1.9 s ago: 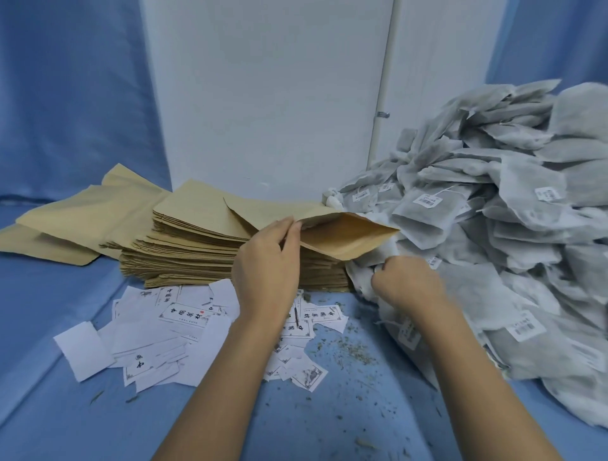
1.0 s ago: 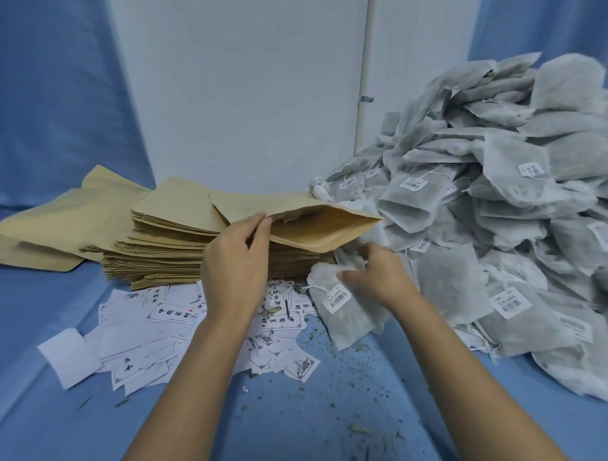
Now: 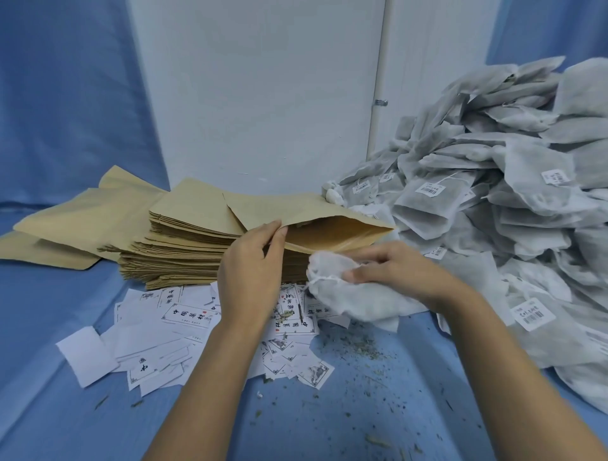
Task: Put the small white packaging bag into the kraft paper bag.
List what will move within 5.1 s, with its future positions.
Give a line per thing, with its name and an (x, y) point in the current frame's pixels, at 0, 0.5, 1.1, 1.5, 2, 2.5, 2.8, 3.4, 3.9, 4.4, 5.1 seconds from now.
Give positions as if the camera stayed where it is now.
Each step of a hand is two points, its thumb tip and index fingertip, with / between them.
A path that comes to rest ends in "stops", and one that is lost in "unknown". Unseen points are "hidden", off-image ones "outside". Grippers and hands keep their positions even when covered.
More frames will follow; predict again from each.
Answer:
kraft paper bag: (306, 218) (303, 217) (290, 213) (293, 213) (292, 215) (301, 217) (304, 220) (306, 222) (306, 222) (295, 217) (293, 213)
small white sachet: (359, 289) (358, 269) (331, 240) (316, 244) hidden hidden hidden hidden hidden hidden hidden
small white sachet: hidden hidden hidden (404, 278) (404, 278) (404, 278) (404, 278) (393, 267) (375, 266) (351, 246) hidden
left hand: (280, 226)/(278, 215) (287, 227)/(283, 220) (297, 229)/(293, 227) (293, 232)/(288, 225) (294, 236)/(293, 232) (297, 231)/(296, 229) (295, 226)/(291, 217) (288, 225)/(286, 217) (285, 223)/(285, 217) (275, 220)/(279, 216) (298, 228)/(299, 222)
right hand: (341, 275)/(326, 256) (349, 261)/(340, 255) (352, 224)/(356, 238) (335, 230)/(330, 245) (304, 233)/(296, 239) (294, 232)/(282, 239) (351, 238)/(352, 260) (406, 280)/(396, 270) (363, 288)/(371, 254) (388, 236)/(365, 233) (303, 229)/(305, 238)

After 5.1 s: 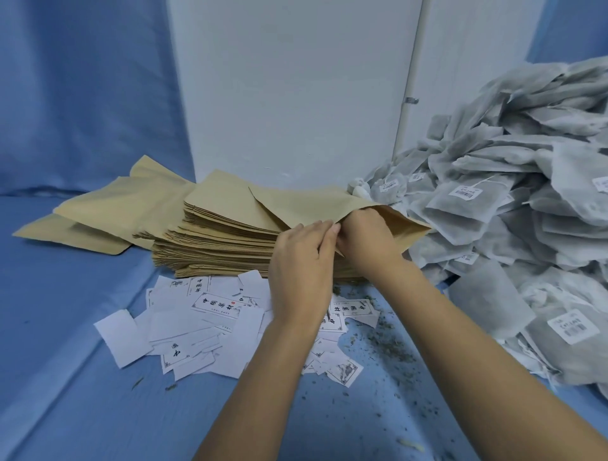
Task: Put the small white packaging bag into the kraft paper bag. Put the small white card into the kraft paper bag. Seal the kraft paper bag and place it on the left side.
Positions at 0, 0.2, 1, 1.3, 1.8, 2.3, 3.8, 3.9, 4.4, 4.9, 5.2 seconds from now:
kraft paper bag: (328, 209) (328, 208) (324, 211) (322, 214) (321, 215) (320, 216) (323, 217) (326, 216) stops
left hand: (333, 224)/(333, 219) (325, 220)/(326, 213) (302, 224)/(298, 216) (286, 221)/(287, 212) (284, 221)/(288, 213) (282, 223)/(287, 215) (293, 231)/(292, 234) (302, 245)/(298, 252) (299, 246)/(296, 249) (303, 247)/(298, 252) (288, 244)/(279, 247)
right hand: (334, 225)/(335, 235) (325, 230)/(314, 228) (325, 258)/(311, 270) (320, 327)/(303, 291) (329, 309)/(324, 313) (329, 306)/(330, 308) (302, 257)/(311, 300) (301, 240)/(299, 290) (312, 242)/(316, 256) (327, 243)/(333, 255) (336, 244)/(343, 253)

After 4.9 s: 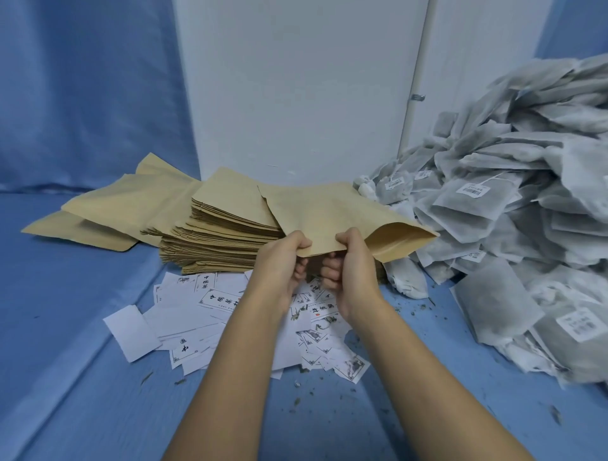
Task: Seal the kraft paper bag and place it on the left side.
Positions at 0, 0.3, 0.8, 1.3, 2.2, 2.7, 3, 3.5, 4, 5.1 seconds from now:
kraft paper bag: (334, 217) (333, 218) (321, 220) (303, 215) (269, 207) (297, 213) (303, 214) (285, 216) (162, 170) (67, 216)
kraft paper bag: hidden hidden hidden hidden (218, 187) (218, 187) (218, 187) (218, 187) (218, 187) (290, 210)
left hand: (310, 244)/(305, 249) (295, 241)/(286, 244) (314, 240)/(317, 249) (308, 236)/(307, 247) (309, 249)/(313, 259) (306, 239)/(311, 254) (268, 238)/(272, 249) (275, 223)/(270, 218) (174, 195)/(165, 183) (204, 235)/(216, 230)
right hand: (334, 240)/(340, 252) (343, 241)/(350, 250) (330, 244)/(339, 254) (333, 250)/(348, 258) (317, 251)/(318, 260) (329, 241)/(323, 249) (340, 246)/(342, 253) (318, 244)/(317, 251) (232, 204)/(230, 197) (298, 235)/(287, 227)

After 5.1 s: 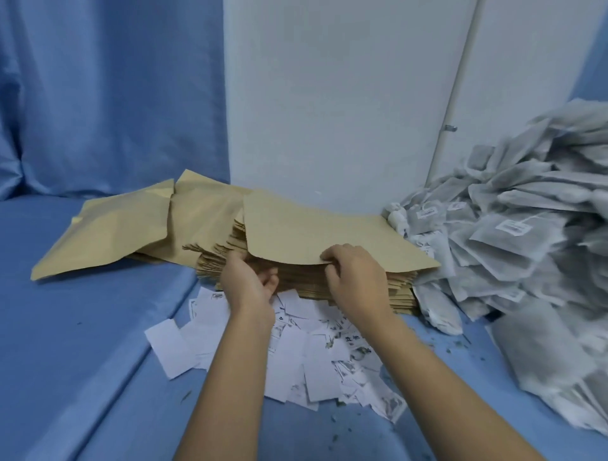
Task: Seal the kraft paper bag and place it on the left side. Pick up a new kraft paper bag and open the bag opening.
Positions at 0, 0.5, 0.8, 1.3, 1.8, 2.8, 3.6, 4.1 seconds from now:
kraft paper bag: (328, 236) (292, 174) (317, 235) (327, 243) (327, 239) (332, 236) (340, 226) (349, 246)
left hand: (246, 256)/(258, 252) (271, 213)/(274, 174) (333, 268)/(345, 243) (345, 270)/(346, 258) (345, 267)/(341, 241) (351, 265)/(357, 231) (352, 264)/(353, 217) (291, 271)/(296, 229)
right hand: (335, 261)/(324, 252) (358, 280)/(337, 256) (349, 278)/(346, 271) (350, 281)/(356, 275) (352, 279)/(361, 273) (349, 272)/(356, 270) (353, 273)/(353, 265) (395, 274)/(387, 265)

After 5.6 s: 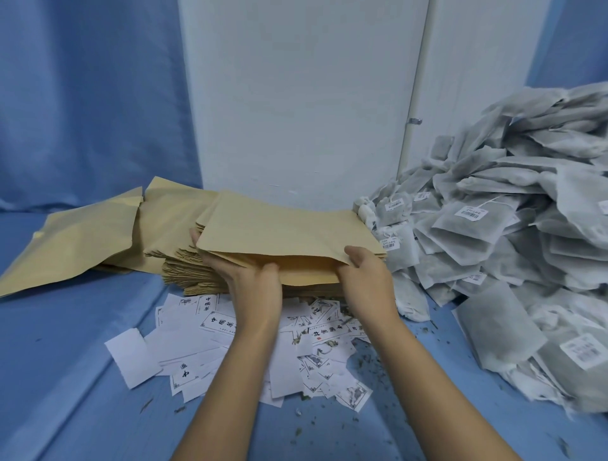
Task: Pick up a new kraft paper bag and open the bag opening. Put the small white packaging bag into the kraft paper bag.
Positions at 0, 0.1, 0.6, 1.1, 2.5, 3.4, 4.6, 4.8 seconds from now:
kraft paper bag: (285, 238) (285, 238) (302, 238) (312, 241) (340, 230) (313, 231) (351, 227) (351, 229)
small white sachet: (409, 298) (409, 298) (409, 298) (409, 298) (403, 279) (369, 264) (373, 226) (373, 227)
left hand: (271, 270)/(199, 241) (269, 268)/(210, 225) (293, 241)/(283, 223) (284, 234)/(287, 217) (296, 228)/(290, 209) (310, 231)/(307, 215) (330, 217)/(327, 205) (329, 220)/(328, 207)
right hand: (339, 268)/(343, 246) (344, 269)/(340, 258) (334, 246)/(347, 233) (400, 232)/(370, 232) (402, 299)/(407, 273) (385, 264)/(376, 254) (441, 254)/(472, 221) (436, 247)/(469, 212)

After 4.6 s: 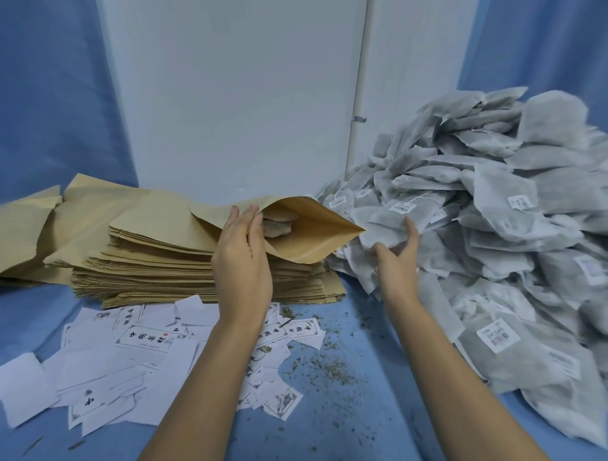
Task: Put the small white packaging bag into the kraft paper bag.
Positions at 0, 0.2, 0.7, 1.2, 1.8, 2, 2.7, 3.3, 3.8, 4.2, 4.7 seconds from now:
kraft paper bag: (280, 226) (280, 228) (278, 227) (278, 227) (271, 218) (252, 207) (243, 221) (252, 232) (257, 230) (273, 222) (273, 221)
small white sachet: (275, 227) (277, 228) (271, 227) (271, 227) (257, 221) (240, 208) hidden hidden hidden hidden hidden
small white sachet with barcode tag: (399, 221) (399, 221) (372, 241) (346, 272) (337, 277) (350, 260) (286, 249) (283, 236) (280, 224) (277, 215) (274, 213)
left hand: (256, 217)/(256, 203) (256, 220)/(257, 206) (247, 218)/(247, 205) (246, 218)/(246, 206) (225, 209)/(227, 196) (209, 200)/(213, 184) (239, 227)/(238, 210) (245, 234)/(244, 218) (249, 233)/(247, 216) (251, 209)/(254, 201) (242, 205)/(247, 199)
right hand: (375, 251)/(403, 217) (371, 244)/(401, 208) (382, 256)/(362, 260) (364, 265)/(390, 259) (335, 267)/(342, 268) (349, 248)/(363, 248) (295, 237)/(286, 228) (279, 225)/(275, 248) (261, 234)/(259, 250) (365, 247)/(378, 234) (359, 256)/(374, 233)

